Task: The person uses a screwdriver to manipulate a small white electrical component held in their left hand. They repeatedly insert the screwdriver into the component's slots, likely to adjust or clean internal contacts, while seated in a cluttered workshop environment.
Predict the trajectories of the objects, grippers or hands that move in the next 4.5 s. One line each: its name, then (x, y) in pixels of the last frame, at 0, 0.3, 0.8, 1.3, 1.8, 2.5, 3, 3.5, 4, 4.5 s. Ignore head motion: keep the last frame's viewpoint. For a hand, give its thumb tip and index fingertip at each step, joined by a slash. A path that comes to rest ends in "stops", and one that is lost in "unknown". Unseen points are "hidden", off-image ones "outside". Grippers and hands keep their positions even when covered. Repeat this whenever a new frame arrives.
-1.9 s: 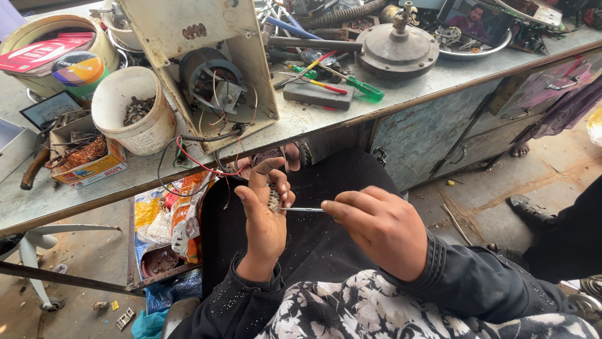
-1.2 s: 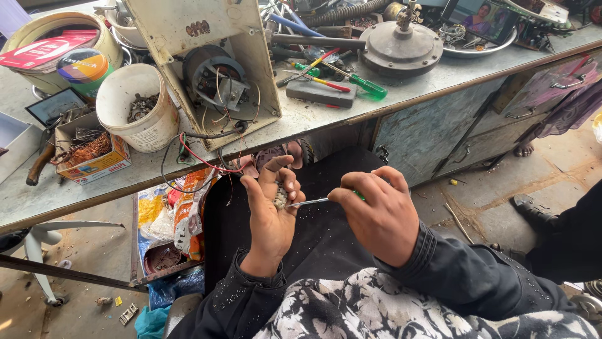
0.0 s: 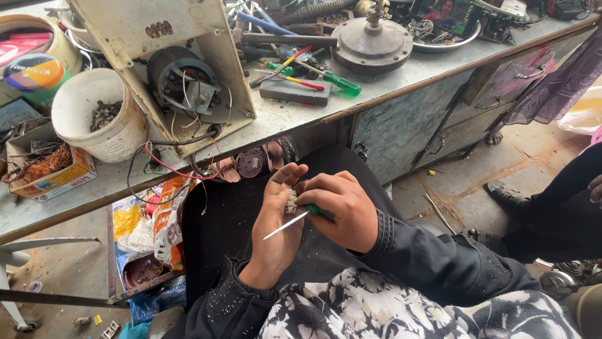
green-handled screwdriver: (307, 214) (304, 214) (326, 183) (329, 178) (321, 173) (342, 152) (341, 157) (346, 169) (357, 162) (345, 159)
small white terminal block: (292, 201) (293, 195) (304, 185) (296, 176) (311, 166) (329, 154) (329, 158) (330, 169) (333, 171) (319, 171)
left hand: (283, 190)/(294, 167) (280, 192)/(293, 161) (313, 201)/(306, 164) (277, 177)/(305, 166) (280, 178)/(301, 168) (228, 159)/(213, 132) (110, 78)/(88, 50) (323, 177)/(325, 153) (319, 172)/(323, 143) (309, 161)/(324, 152)
right hand: (310, 218)/(299, 203) (308, 219)/(299, 200) (313, 192)/(315, 186) (316, 187)/(310, 175) (318, 183)/(312, 163) (337, 163)/(329, 155) (335, 168)/(330, 156) (339, 184)/(333, 175) (349, 178)/(337, 169) (355, 172)/(336, 145)

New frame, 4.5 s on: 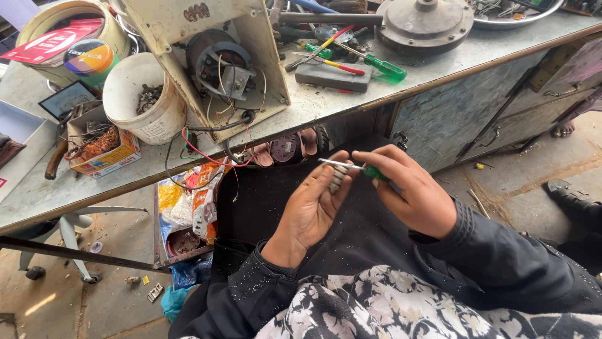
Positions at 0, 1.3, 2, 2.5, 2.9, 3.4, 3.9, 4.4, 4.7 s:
green-handled screwdriver: (365, 169) (349, 202) (348, 194) (344, 188) (361, 213) (386, 195) (391, 206) (379, 198) (358, 241)
small white terminal block: (337, 178) (301, 170) (299, 170) (306, 173) (329, 177) (360, 182) (369, 195) (352, 199) (343, 205)
left hand: (326, 167)/(344, 157) (291, 163)/(302, 146) (290, 162)/(300, 145) (297, 167)/(307, 151) (334, 179)/(361, 166) (354, 183)/(369, 165) (360, 192)/(377, 178) (339, 184)/(366, 170) (337, 178)/(369, 168)
right hand: (375, 185)/(355, 154) (359, 204)/(336, 192) (356, 202)/(337, 181) (359, 196)/(349, 184) (355, 205)/(346, 190) (370, 191)/(367, 178) (377, 197)/(376, 185) (374, 204)/(362, 185) (363, 223)/(347, 208)

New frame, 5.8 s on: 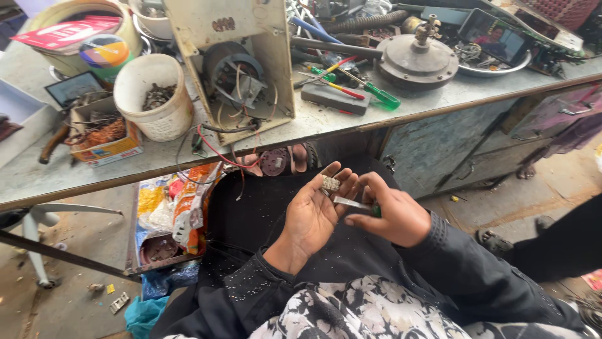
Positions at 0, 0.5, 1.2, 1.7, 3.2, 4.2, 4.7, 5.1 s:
green-handled screwdriver: (369, 208) (366, 206) (355, 213) (359, 218) (360, 208) (372, 208) (367, 207) (378, 204)
small white terminal block: (330, 185) (320, 181) (315, 180) (315, 180) (312, 181) (326, 182) stops
left hand: (320, 176)/(338, 165) (309, 175)/(328, 159) (304, 175)/(324, 159) (303, 176)/(325, 160) (304, 179)/(317, 154) (313, 174)/(335, 159) (319, 176)/(339, 160) (322, 178)/(339, 161)
right hand: (355, 219)/(360, 187) (376, 230)/(356, 205) (361, 212)/(347, 213) (367, 208)/(350, 220) (366, 218)/(354, 197) (364, 216)/(357, 190) (366, 212)/(353, 198) (370, 208)/(362, 189)

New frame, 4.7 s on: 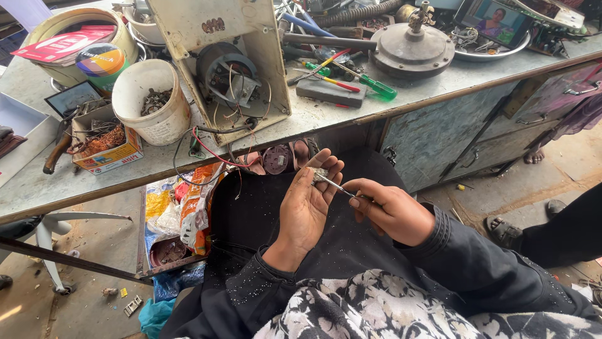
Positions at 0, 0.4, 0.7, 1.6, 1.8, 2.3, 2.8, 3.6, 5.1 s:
green-handled screwdriver: (355, 197) (364, 193) (361, 192) (353, 185) (362, 192) (362, 191) (363, 184) (344, 203) (369, 181)
small white terminal block: (318, 174) (319, 174) (319, 173) (316, 173) (316, 173) (317, 174) (320, 177) (336, 193) (326, 175)
left hand: (307, 169)/(325, 153) (310, 171)/(326, 154) (309, 171)/(324, 153) (307, 170)/(323, 152) (307, 170)/(323, 152) (306, 170)/(322, 152) (304, 167)/(321, 163) (325, 177)/(340, 170) (312, 168)/(323, 155)
right hand: (353, 201)/(342, 189) (356, 198)/(348, 180) (363, 200)/(351, 181) (366, 200)/(353, 181) (366, 202)/(357, 178) (364, 203)/(358, 175) (356, 198)/(359, 173) (348, 213)/(342, 188) (367, 187)/(359, 170)

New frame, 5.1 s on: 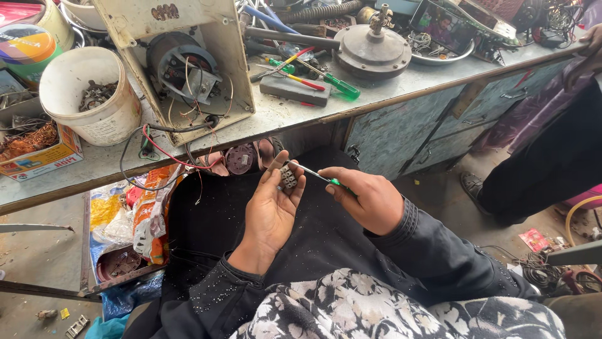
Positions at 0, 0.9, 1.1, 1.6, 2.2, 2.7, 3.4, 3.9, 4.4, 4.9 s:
green-handled screwdriver: (331, 182) (345, 164) (341, 164) (322, 153) (329, 155) (321, 151) (362, 163) (350, 153) (344, 153) (346, 125)
small white terminal block: (288, 177) hidden hidden hidden hidden hidden (282, 146) (276, 134) (267, 119) (256, 98)
left hand: (273, 170)/(284, 156) (302, 250)/(303, 248) (289, 241)/(289, 240) (284, 237)/(284, 236) (292, 232)/(291, 230) (293, 222)/(292, 220) (280, 132)/(294, 133) (245, 88)/(250, 106) (76, 17)/(73, 1) (240, 78)/(263, 68)
right hand: (329, 188)/(321, 171) (352, 167)/(340, 158) (347, 166)/(337, 164) (327, 152)/(318, 155) (333, 150)/(323, 156) (325, 147)/(316, 152) (370, 179)/(363, 171) (352, 158)/(349, 161) (346, 159)/(341, 162) (356, 135)/(339, 119)

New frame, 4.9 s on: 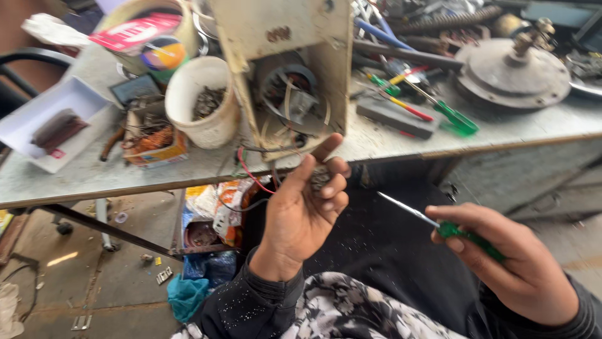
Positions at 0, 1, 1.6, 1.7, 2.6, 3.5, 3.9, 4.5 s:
green-handled screwdriver: (444, 228) (403, 216) (437, 212) (452, 205) (423, 209) (406, 231) (407, 232) (398, 235)
small white terminal block: (321, 177) (374, 221) (367, 217) (354, 209) (258, 159) (339, 212) (341, 213) (353, 226)
left hand: (305, 153)/(338, 136) (366, 200)/(389, 183) (357, 195)/(385, 176) (346, 185)/(374, 164) (232, 143)/(266, 126) (334, 191)/(361, 170) (334, 192)/(361, 171) (353, 204)/(379, 186)
right hand: (456, 247)/(435, 216) (392, 222)/(396, 208) (424, 220)/(421, 204) (438, 215)/(432, 197) (415, 221)/(408, 194) (406, 244)/(394, 218) (410, 243)/(396, 219) (411, 250)/(393, 225)

